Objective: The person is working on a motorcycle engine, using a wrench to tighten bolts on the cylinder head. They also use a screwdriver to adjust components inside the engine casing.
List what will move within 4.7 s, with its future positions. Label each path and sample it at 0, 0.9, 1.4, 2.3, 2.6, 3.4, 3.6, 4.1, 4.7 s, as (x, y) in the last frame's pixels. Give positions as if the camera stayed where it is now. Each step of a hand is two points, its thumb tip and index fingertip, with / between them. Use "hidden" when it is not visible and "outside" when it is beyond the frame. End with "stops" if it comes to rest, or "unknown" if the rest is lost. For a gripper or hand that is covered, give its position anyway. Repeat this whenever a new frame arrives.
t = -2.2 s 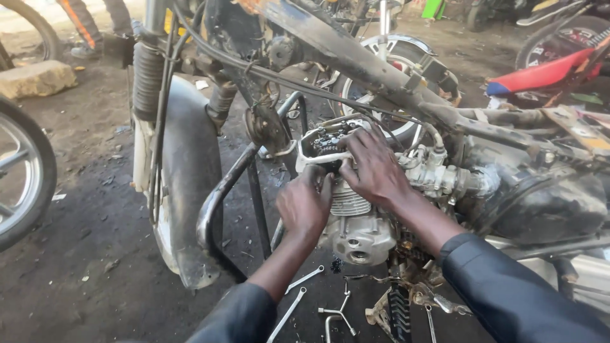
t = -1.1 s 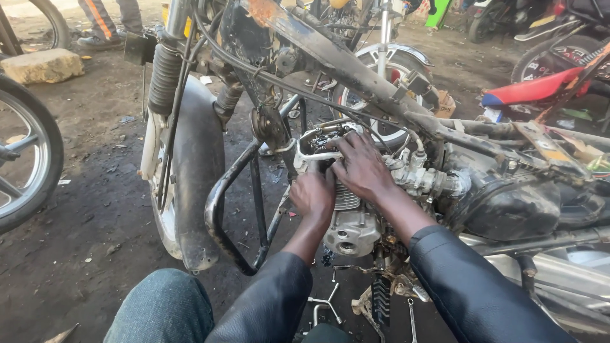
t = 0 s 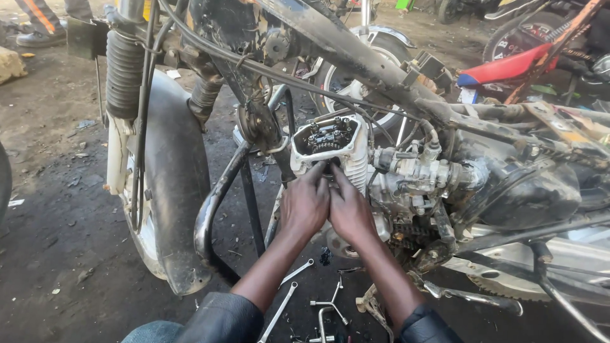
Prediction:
cam sprocket with timing chain: (326, 151) (324, 145) (325, 150) (334, 136) (337, 137) (331, 142) hidden hidden hidden
left hand: (324, 180)/(331, 163) (326, 163)/(329, 157) (325, 165)/(328, 162) (333, 121)/(322, 147) (330, 129)/(313, 151) (330, 124)/(304, 152) (330, 136)/(307, 162) (329, 134)/(310, 157) (328, 128)/(312, 151)
right hand: (329, 190)/(327, 166) (325, 190)/(334, 160) (342, 190)/(334, 185) (326, 156)/(331, 152) (327, 154)/(334, 154) (321, 161)/(327, 158) (321, 169)/(327, 166) (322, 166)/(332, 169) (322, 170)/(331, 174)

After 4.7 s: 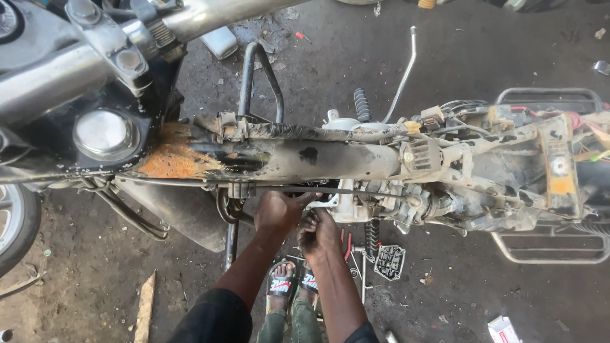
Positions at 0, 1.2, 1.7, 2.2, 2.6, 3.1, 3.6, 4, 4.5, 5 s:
left hand: (314, 202)/(301, 208) (315, 203)/(303, 205) (314, 203)/(303, 204) (314, 202)/(302, 203) (313, 202)/(301, 201) (311, 205)/(300, 203) (316, 201)/(303, 204) (315, 203)/(303, 202) (313, 203)/(302, 201) (301, 199)/(293, 201)

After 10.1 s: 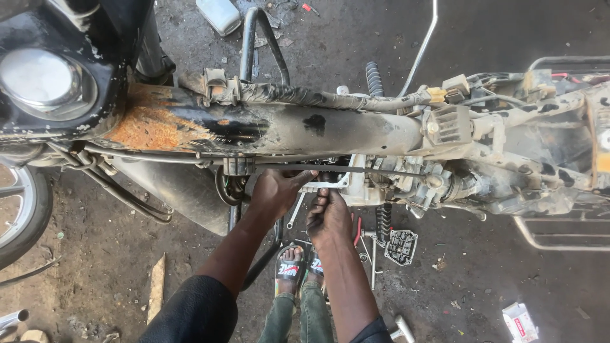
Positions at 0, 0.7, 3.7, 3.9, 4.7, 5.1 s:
left hand: (308, 181)/(300, 181) (305, 181)/(299, 181) (302, 176)/(296, 180) (321, 183)/(309, 193) (316, 184)/(311, 176) (316, 185)/(312, 176)
right hand: (321, 190)/(327, 195) (319, 190)/(324, 200) (399, 239)/(402, 231) (392, 252)/(393, 243) (337, 193)/(341, 175) (339, 176)/(343, 166)

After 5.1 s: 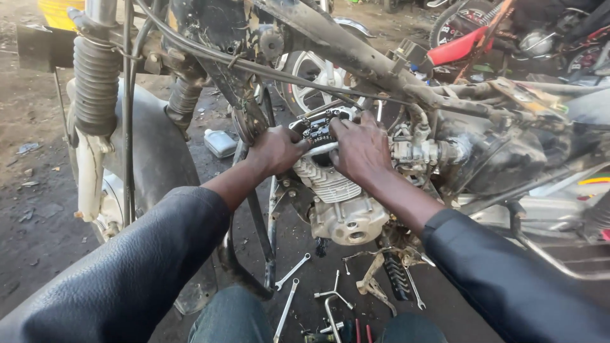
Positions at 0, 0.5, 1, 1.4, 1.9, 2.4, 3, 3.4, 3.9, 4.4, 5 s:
left hand: (314, 147)/(309, 155) (318, 162)/(303, 153) (316, 157)/(307, 153) (314, 159)/(304, 154) (316, 160)/(306, 148) (316, 158)/(306, 149) (316, 161)/(310, 153) (318, 159)/(310, 149) (316, 158)/(309, 148) (313, 158)/(310, 148) (314, 156)/(323, 145)

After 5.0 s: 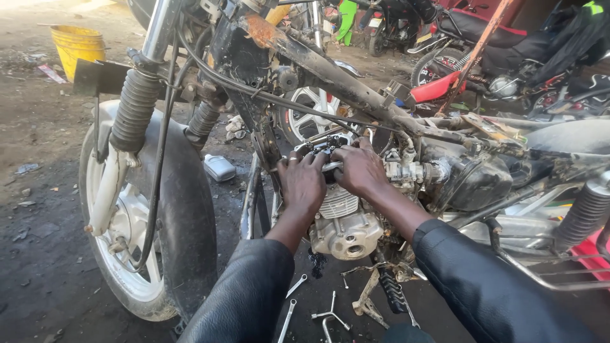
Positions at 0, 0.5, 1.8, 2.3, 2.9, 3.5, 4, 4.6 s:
left hand: (316, 175)/(324, 165) (317, 175)/(319, 166) (315, 174)/(320, 163) (315, 175)/(321, 163) (314, 175)/(321, 165) (315, 175)/(321, 167) (324, 174)/(320, 166) (317, 178)/(311, 168)

